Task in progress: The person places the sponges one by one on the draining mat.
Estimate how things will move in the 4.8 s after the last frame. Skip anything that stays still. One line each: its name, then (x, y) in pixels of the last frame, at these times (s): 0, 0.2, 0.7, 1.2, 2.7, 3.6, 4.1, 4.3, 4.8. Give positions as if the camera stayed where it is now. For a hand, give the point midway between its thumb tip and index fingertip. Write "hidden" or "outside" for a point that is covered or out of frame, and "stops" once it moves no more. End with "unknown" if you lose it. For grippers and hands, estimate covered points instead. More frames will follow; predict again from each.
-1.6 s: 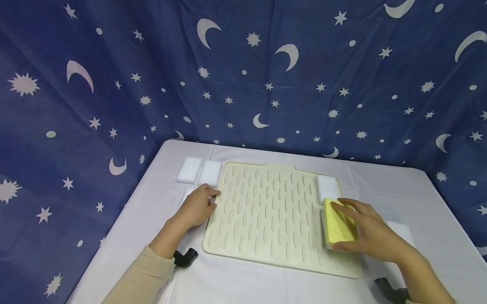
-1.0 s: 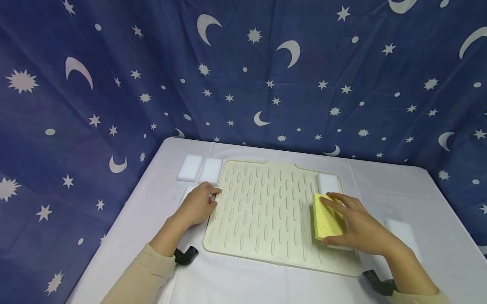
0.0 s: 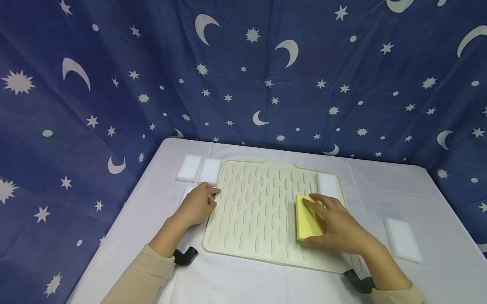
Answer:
yellow sponge: (310, 219) (308, 219) (303, 222) (302, 222) hidden (302, 223) stops
right hand: (301, 220) (298, 221) (294, 224) (292, 225) unknown

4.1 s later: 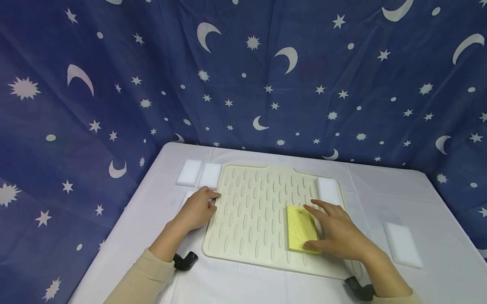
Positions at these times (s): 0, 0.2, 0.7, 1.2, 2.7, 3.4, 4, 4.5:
right hand: (303, 225) (308, 224) (324, 219) (337, 220) (385, 237) (389, 240) (390, 240) (387, 237)

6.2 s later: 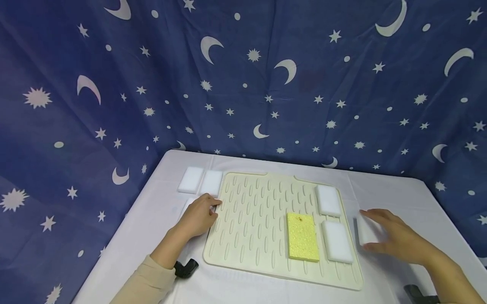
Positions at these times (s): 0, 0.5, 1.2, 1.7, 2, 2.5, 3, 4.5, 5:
white sponge: (372, 230) (366, 225) (355, 214) (348, 209) (343, 207) (334, 203) (327, 198) hidden (300, 195)
right hand: (360, 229) (353, 224) (342, 214) (335, 209) (330, 206) (324, 202) (316, 198) unknown

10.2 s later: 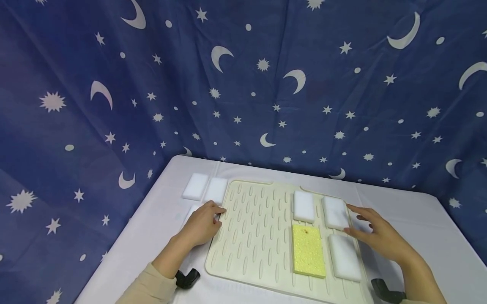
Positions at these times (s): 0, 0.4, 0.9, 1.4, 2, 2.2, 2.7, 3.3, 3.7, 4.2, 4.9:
left hand: (222, 216) (222, 216) (222, 216) (222, 216) (222, 216) (222, 216) (221, 215) (221, 213) (217, 209) (213, 209) (205, 212)
right hand: (344, 215) (349, 218) (353, 223) (349, 230) stops

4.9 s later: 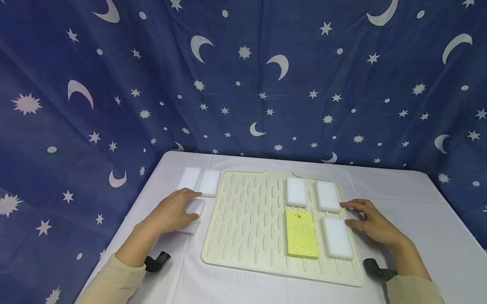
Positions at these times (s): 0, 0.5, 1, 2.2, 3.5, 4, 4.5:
left hand: (198, 204) (196, 209) (196, 212) (194, 216) (195, 216) (197, 215) (202, 213)

